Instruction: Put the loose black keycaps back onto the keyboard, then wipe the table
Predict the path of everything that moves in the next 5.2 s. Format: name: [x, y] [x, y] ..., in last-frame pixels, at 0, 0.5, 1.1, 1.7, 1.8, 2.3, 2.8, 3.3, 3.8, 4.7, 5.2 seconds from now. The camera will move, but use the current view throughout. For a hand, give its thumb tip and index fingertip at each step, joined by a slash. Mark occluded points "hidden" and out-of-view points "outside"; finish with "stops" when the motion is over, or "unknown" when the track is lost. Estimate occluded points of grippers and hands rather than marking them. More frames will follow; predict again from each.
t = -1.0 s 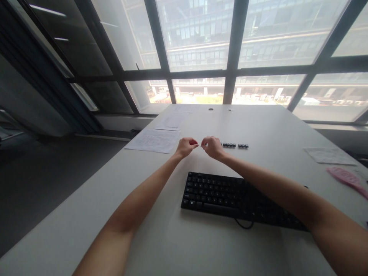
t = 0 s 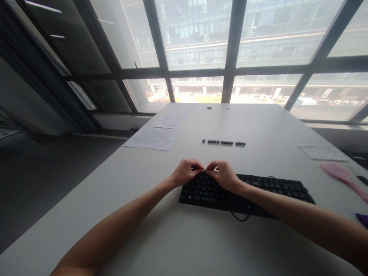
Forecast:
black keycap: [204, 141] [204, 141] [204, 141] [204, 139] [203, 140] [214, 169] [214, 170] [214, 172] [214, 173] hidden hidden
black keycap: [209, 141] [209, 141] [209, 141] [207, 138] [207, 139] [220, 170] [219, 171] [219, 172] [219, 174] hidden hidden
left hand: [204, 170]/[206, 172] [204, 173]/[207, 175] [203, 165]/[206, 164] [203, 141]/[207, 141] [203, 142]/[205, 141] [214, 170]/[215, 169] [213, 171]/[216, 172] [213, 173]/[217, 174] [210, 176]/[215, 170] [211, 177]/[217, 176] [208, 149]/[210, 147]
right hand: [208, 172]/[206, 172] [208, 173]/[205, 177] [209, 167]/[207, 170] [208, 141]/[207, 143] [208, 140]/[206, 143] [219, 170]/[219, 171] [219, 171]/[218, 173] [219, 173]/[217, 176] [221, 174]/[217, 170] [219, 175]/[218, 180] [223, 153]/[219, 152]

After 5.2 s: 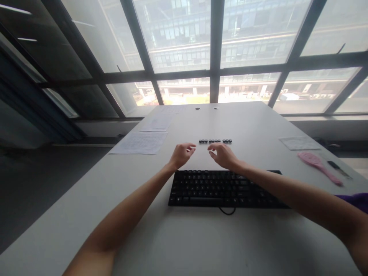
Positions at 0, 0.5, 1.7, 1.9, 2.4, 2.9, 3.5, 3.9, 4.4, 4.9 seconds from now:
black keycap: [200, 142] [199, 141] [212, 171] [212, 172] [212, 173] hidden hidden hidden hidden hidden
black keycap: [203, 142] [202, 141] [214, 171] [215, 172] [215, 173] hidden hidden hidden hidden hidden
black keycap: [206, 142] [206, 142] [206, 142] [206, 142] [206, 142] [206, 142] [211, 153] [220, 171] stops
black keycap: [210, 141] [210, 141] [210, 141] [210, 141] [210, 141] [210, 141] [216, 151] [226, 170] stops
left hand: [195, 150]/[197, 148] [200, 142]/[201, 142] [212, 172]/[215, 173] [213, 173]/[216, 175] [212, 176]/[216, 177] [205, 143]/[207, 139] [213, 153]/[214, 152] [220, 171]/[223, 170] [221, 172]/[225, 172] [223, 175]/[226, 175]
right hand: [210, 152]/[207, 152] [203, 141]/[201, 143] [215, 172]/[214, 174] [215, 173]/[215, 177] [215, 174]/[215, 179] [211, 141]/[209, 141] [217, 151]/[216, 151] [228, 170]/[227, 171] [229, 171]/[227, 173] [228, 174]/[226, 177]

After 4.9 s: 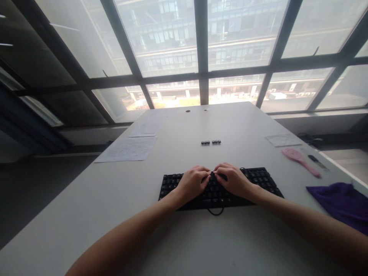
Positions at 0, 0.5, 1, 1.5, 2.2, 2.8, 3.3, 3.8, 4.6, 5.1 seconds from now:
black keycap: [202, 143] [202, 143] [202, 143] [202, 141] [220, 171] [220, 172] [221, 172] [220, 173] hidden hidden
black keycap: [205, 143] [205, 143] [205, 143] [205, 141] [224, 169] [224, 171] [223, 171] [224, 172] hidden hidden
black keycap: [208, 143] [208, 143] [208, 143] [208, 143] [208, 143] [208, 143] [208, 143] [208, 143] [209, 142] [228, 168]
black keycap: [213, 143] [213, 143] [213, 143] [213, 143] [213, 143] [213, 143] [213, 143] [213, 143] [213, 141] [231, 159]
left hand: [211, 176]/[214, 177] [212, 177]/[214, 178] [205, 160]/[207, 157] [202, 143]/[204, 143] [221, 171]/[222, 171] [220, 172]/[223, 173] [221, 174]/[224, 177] [219, 172]/[222, 171] [209, 144]/[212, 144] [226, 169]/[229, 168]
right hand: [216, 175]/[214, 178] [215, 175]/[217, 180] [215, 158]/[213, 159] [206, 142]/[205, 144] [225, 168]/[224, 169] [225, 171]/[223, 173] [225, 174]/[223, 177] [226, 170]/[224, 173] [213, 142]/[212, 144] [231, 159]/[231, 160]

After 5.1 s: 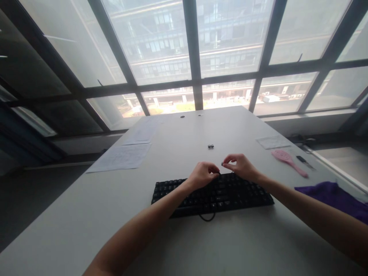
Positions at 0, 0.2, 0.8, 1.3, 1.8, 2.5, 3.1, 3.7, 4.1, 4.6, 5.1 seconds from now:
black keycap: [223, 164] [225, 173] [226, 174] [226, 175] hidden hidden hidden hidden hidden hidden hidden
black keycap: [209, 146] [209, 146] [209, 146] [209, 146] [209, 146] [211, 147] [231, 172] [232, 174] hidden hidden hidden
black keycap: [212, 146] [212, 146] [212, 146] [212, 146] [212, 146] [216, 147] [235, 171] [235, 173] hidden hidden hidden
left hand: [218, 174]/[221, 173] [219, 176]/[222, 175] [220, 176]/[224, 180] [219, 180]/[225, 182] [214, 161]/[215, 161] [213, 149]/[214, 148] [231, 173]/[231, 173] [233, 176]/[235, 179] [240, 187]/[239, 175] [236, 186]/[237, 173] [161, 188]/[157, 177]
right hand: [222, 164]/[222, 165] [226, 172]/[225, 173] [227, 175]/[225, 178] [227, 176]/[226, 180] [223, 159]/[222, 161] [216, 148]/[215, 149] [235, 172]/[234, 172] [237, 174]/[234, 176] [237, 175]/[235, 178] [238, 174]/[233, 175] [259, 174]/[256, 168]

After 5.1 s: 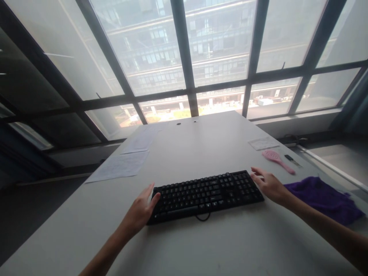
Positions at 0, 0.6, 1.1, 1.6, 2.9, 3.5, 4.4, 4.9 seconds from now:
black keyboard: [205, 195] [205, 188] [205, 147] [227, 137] [230, 139] stops
purple cloth: [324, 198] [324, 198] [324, 198] [324, 198] [277, 190] [206, 185] [214, 200] [147, 203]
left hand: [159, 193]/[155, 183] [158, 202]/[155, 193] [183, 155]/[175, 153] [205, 138]/[198, 140] [205, 189]/[206, 179] [195, 180]/[201, 173] [228, 199]/[220, 180] [157, 202]/[157, 187]
right hand: [251, 174]/[248, 169] [247, 173]/[241, 171] [228, 133]/[231, 135] [248, 124]/[252, 126] [262, 190]/[268, 178] [198, 200]/[192, 179] [222, 179]/[215, 170] [207, 195]/[202, 189]

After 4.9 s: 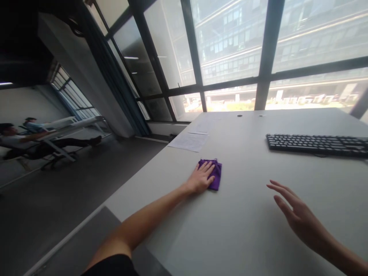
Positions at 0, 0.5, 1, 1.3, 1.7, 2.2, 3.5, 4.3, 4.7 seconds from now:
purple cloth: [210, 174] [164, 171] [339, 255] [271, 234] [157, 179] [197, 188] [158, 175] [178, 177] [236, 193]
left hand: [215, 177]/[215, 165] [169, 172]/[169, 164] outside/[347, 232] [276, 254]/[276, 221] [163, 179]/[160, 172] [203, 193]/[199, 176] [159, 180]/[160, 170] [178, 181]/[180, 168] [241, 207]/[242, 184]
right hand: [275, 196]/[266, 186] [255, 195]/[248, 185] [306, 182]/[291, 175] [327, 184]/[309, 178] [280, 194]/[272, 189] [246, 200]/[241, 191] [156, 186]/[162, 174] [178, 188]/[180, 174] [233, 203]/[237, 187]

